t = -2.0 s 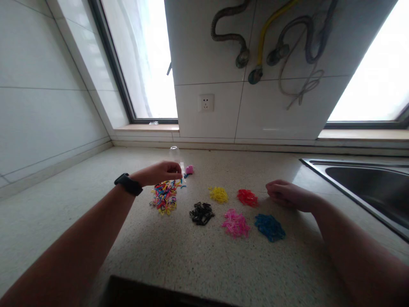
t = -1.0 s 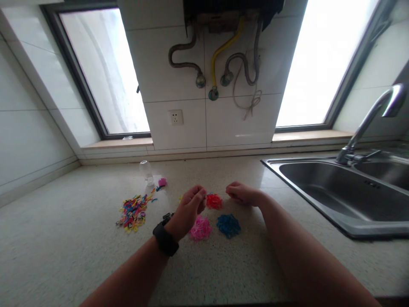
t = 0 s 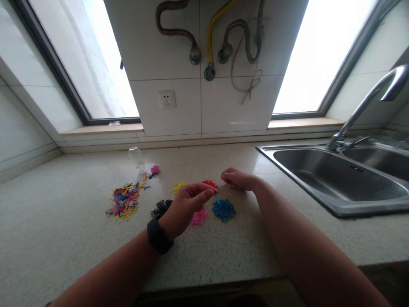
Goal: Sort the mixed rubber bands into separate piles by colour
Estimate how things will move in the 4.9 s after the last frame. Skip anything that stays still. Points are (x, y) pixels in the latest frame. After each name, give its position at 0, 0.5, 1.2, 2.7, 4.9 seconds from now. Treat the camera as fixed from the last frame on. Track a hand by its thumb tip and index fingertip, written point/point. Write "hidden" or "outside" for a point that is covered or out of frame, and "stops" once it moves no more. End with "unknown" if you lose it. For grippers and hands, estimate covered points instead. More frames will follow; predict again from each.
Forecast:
blue rubber band: (217, 200) (227, 209) hidden hidden hidden
left hand: (212, 191)/(215, 194) (224, 212)/(227, 210) (225, 216)/(229, 212) (223, 220)/(227, 218) unknown
right hand: (221, 179)/(227, 182) (220, 180)/(226, 184) (218, 183)/(225, 187) (229, 192)/(232, 197) (149, 181)/(147, 181)

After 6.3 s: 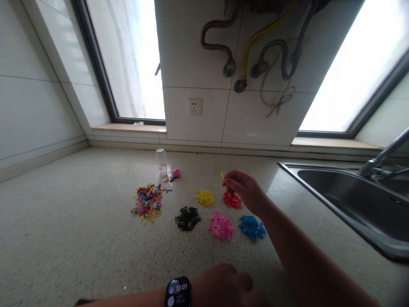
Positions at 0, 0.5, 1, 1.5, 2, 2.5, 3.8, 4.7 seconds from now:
yellow rubber band: (222, 177) (226, 185) (215, 184) (204, 192) hidden hidden hidden hidden
left hand: outside outside outside outside outside/(259, 305) outside (205, 215)/(211, 209) (142, 191)/(142, 187)
right hand: (223, 181)/(225, 183) (229, 179)/(228, 184) (220, 184)/(220, 186) (206, 192)/(206, 194) (212, 187)/(212, 190) (238, 180)/(237, 183) (235, 184)/(232, 186) (234, 184)/(232, 186)

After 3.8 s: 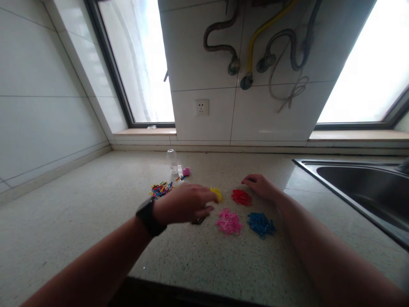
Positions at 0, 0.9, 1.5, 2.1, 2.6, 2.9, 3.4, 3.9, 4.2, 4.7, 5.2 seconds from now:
red rubber band: hidden hidden (160, 184) (179, 179) (204, 178) (216, 185) (223, 195) (232, 183) (238, 179) (242, 183) (249, 193)
left hand: (212, 209)/(218, 205) (156, 188)/(156, 184) (161, 186)/(162, 183) (180, 180)/(177, 183) (205, 182)/(202, 187) (216, 189)/(212, 193) (222, 200)/(220, 203) (225, 198)/(222, 201) (226, 202)/(224, 201) (227, 205)/(225, 202) (226, 207)/(225, 203)
right hand: (244, 182)/(242, 184) (243, 181)/(241, 184) (243, 182)/(242, 185) (243, 182)/(242, 185) (241, 179)/(239, 182) (231, 180)/(228, 180) (223, 193)/(226, 194) (235, 181)/(236, 180) (242, 178)/(244, 177) (245, 181)/(245, 178) (250, 193)/(248, 191)

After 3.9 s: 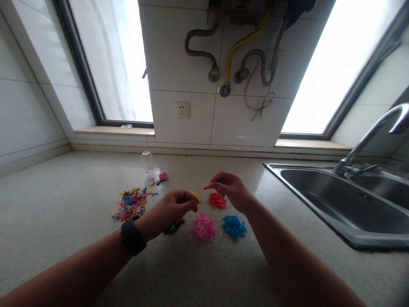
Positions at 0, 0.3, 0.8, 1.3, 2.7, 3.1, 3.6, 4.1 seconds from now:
red rubber band: (208, 187) (214, 183) (219, 186) (225, 196) hidden hidden hidden hidden
red rubber band: (197, 202) (200, 202) (200, 204) (201, 205) (203, 202) (203, 199) (207, 208) (217, 199)
left hand: (200, 203)/(198, 205) (201, 207)/(199, 205) (202, 210)/(201, 206) (201, 212)/(201, 207) (202, 206)/(201, 202) (203, 203)/(202, 198) (203, 210)/(205, 209) (213, 201)/(210, 203)
right hand: (211, 185)/(212, 184) (217, 182)/(219, 180) (221, 184)/(221, 181) (226, 196)/(225, 193) (227, 186)/(223, 185) stops

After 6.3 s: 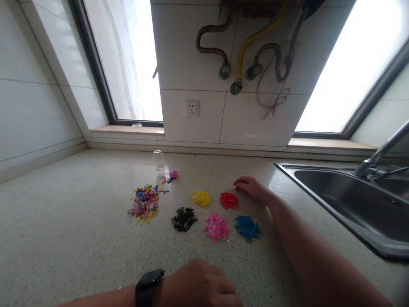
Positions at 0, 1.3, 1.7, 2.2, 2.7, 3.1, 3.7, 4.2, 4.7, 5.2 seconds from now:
blue rubber band: (166, 192) (166, 192) (166, 192) (166, 192) (166, 192) (166, 192) (173, 183) (237, 179) (242, 177) (246, 181)
right hand: (237, 186)/(233, 186) (235, 187)/(232, 187) (234, 188)/(232, 189) (235, 186)/(233, 187) (213, 177)/(211, 176) (173, 188)/(172, 188) (176, 184)/(176, 184) (238, 181)/(237, 185) (243, 178)/(242, 182) (247, 181)/(247, 181)

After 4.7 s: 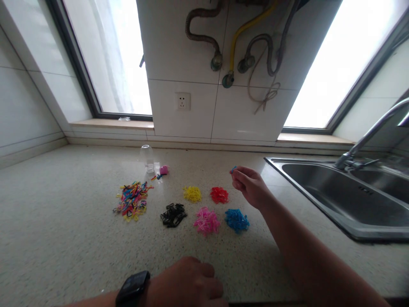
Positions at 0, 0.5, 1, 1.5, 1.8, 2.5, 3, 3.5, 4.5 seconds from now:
blue rubber band: (233, 171) (236, 174) (231, 210) (233, 214) hidden hidden hidden hidden hidden
left hand: outside outside outside outside outside outside outside (138, 176)/(141, 176) (125, 186)/(122, 186)
right hand: (233, 171)/(233, 176) (237, 174)/(237, 175) (233, 212)/(232, 211) (236, 216)/(233, 215) (234, 211)/(231, 211) (234, 178)/(240, 186) stops

